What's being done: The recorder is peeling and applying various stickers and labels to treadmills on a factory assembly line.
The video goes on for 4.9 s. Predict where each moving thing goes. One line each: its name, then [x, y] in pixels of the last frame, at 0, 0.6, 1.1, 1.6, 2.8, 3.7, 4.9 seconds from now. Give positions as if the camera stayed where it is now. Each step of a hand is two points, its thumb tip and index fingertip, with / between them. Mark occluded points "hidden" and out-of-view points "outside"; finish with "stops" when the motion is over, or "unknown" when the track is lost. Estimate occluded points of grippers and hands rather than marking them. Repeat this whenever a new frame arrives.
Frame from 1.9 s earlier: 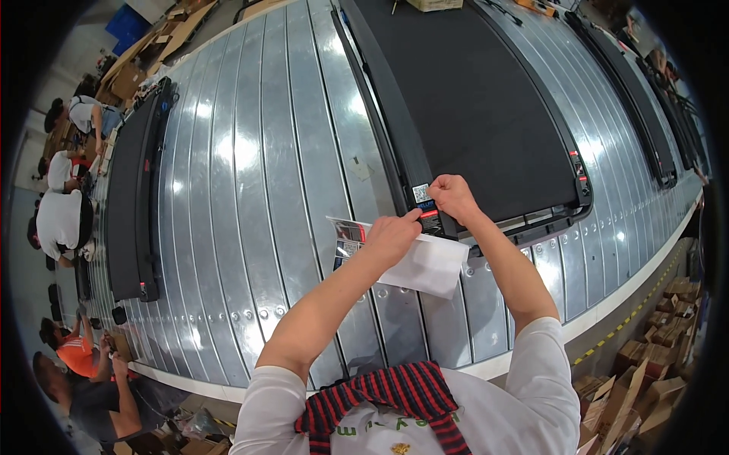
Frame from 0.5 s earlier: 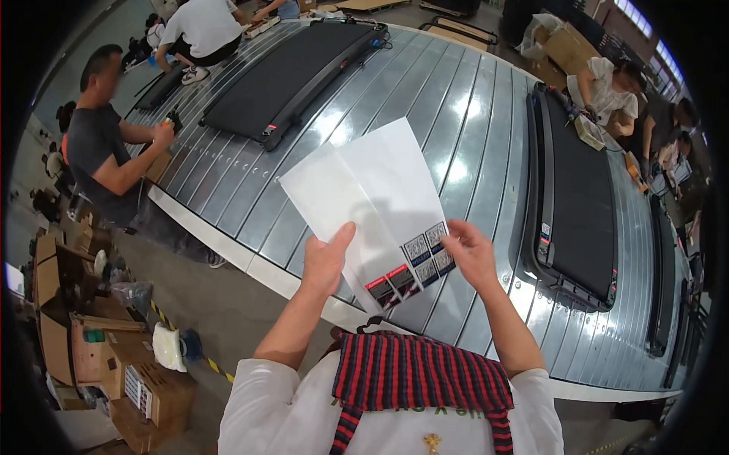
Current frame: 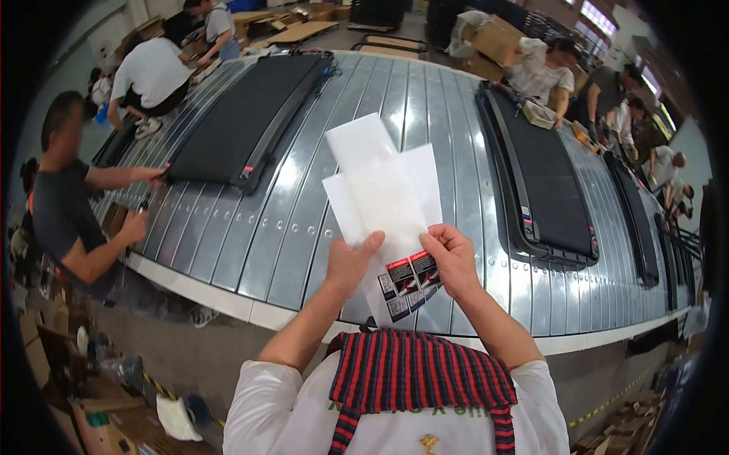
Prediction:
white sticker backing sheets: [385, 216] [365, 183] [386, 199] [385, 209] [365, 211] [368, 252] [220, 370]
red and black warning sticker: [425, 270] hidden hidden hidden [360, 261] [405, 222] [190, 338]
left hand: [379, 232]/[377, 226] [382, 234]/[381, 231] [407, 252]/[404, 255] [406, 246]/[403, 246] [366, 233]/[370, 233] [357, 299]/[352, 286] [223, 389]/[226, 377]
right hand: [420, 242]/[420, 240] [385, 260]/[386, 252] [409, 270]/[407, 268] [418, 263]/[415, 268] [377, 255]/[368, 245] [410, 278]/[406, 245] [219, 364]/[195, 341]

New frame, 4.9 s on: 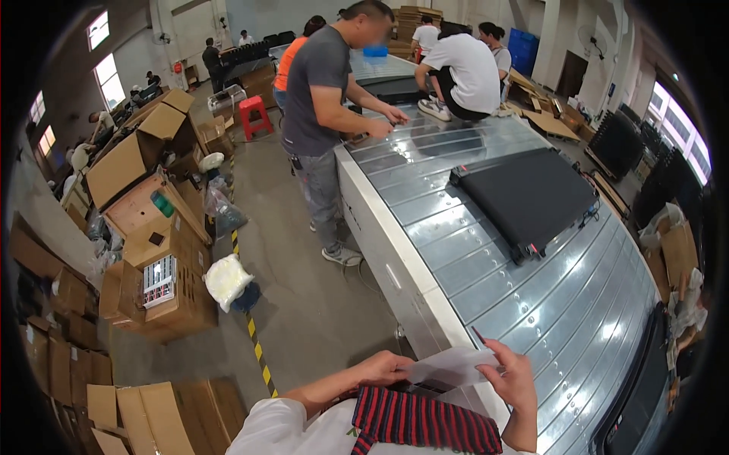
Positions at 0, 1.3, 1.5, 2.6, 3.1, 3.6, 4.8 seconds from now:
white sticker backing sheets: [451, 369] [485, 265] [489, 251] [503, 244] [482, 262] [494, 256] [509, 262]
red and black warning sticker: [478, 336] hidden hidden hidden [500, 287] [539, 272] [539, 252]
left hand: [410, 375]/[419, 368] [470, 256]/[480, 252] [475, 240]/[485, 236] [477, 227]/[488, 222] [479, 236]/[488, 236] [486, 238]/[488, 241] [514, 250]/[516, 251]
right hand: [481, 371]/[488, 343] [515, 291]/[518, 265] [522, 284]/[527, 261] [497, 255]/[503, 252] [492, 298]/[500, 290] [539, 285]/[537, 287] [538, 261]/[537, 264]

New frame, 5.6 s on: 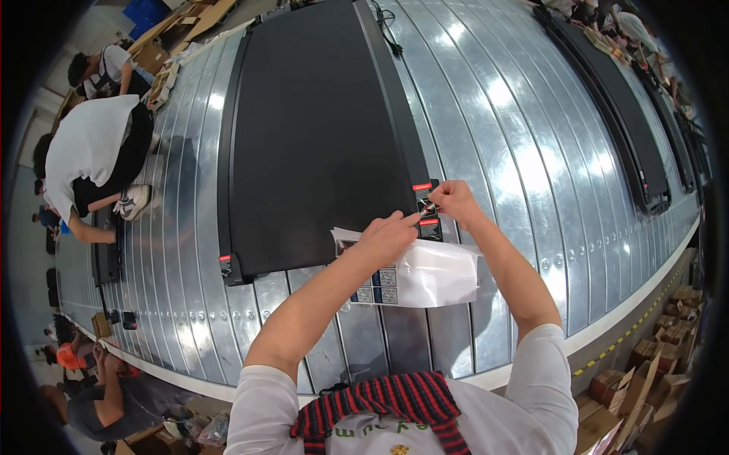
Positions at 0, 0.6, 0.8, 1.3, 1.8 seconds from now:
white sticker backing sheets: [412, 273] [409, 274] [404, 273] [397, 342] [352, 404]
left hand: [399, 245]/[401, 243] [396, 247]/[397, 242] [393, 247]/[396, 242] [360, 329]/[365, 323] [315, 404]/[323, 397]
right hand: [427, 196]/[431, 201] [421, 185]/[433, 188] [430, 186]/[432, 188] [437, 212]/[436, 205] [439, 235]/[433, 217]

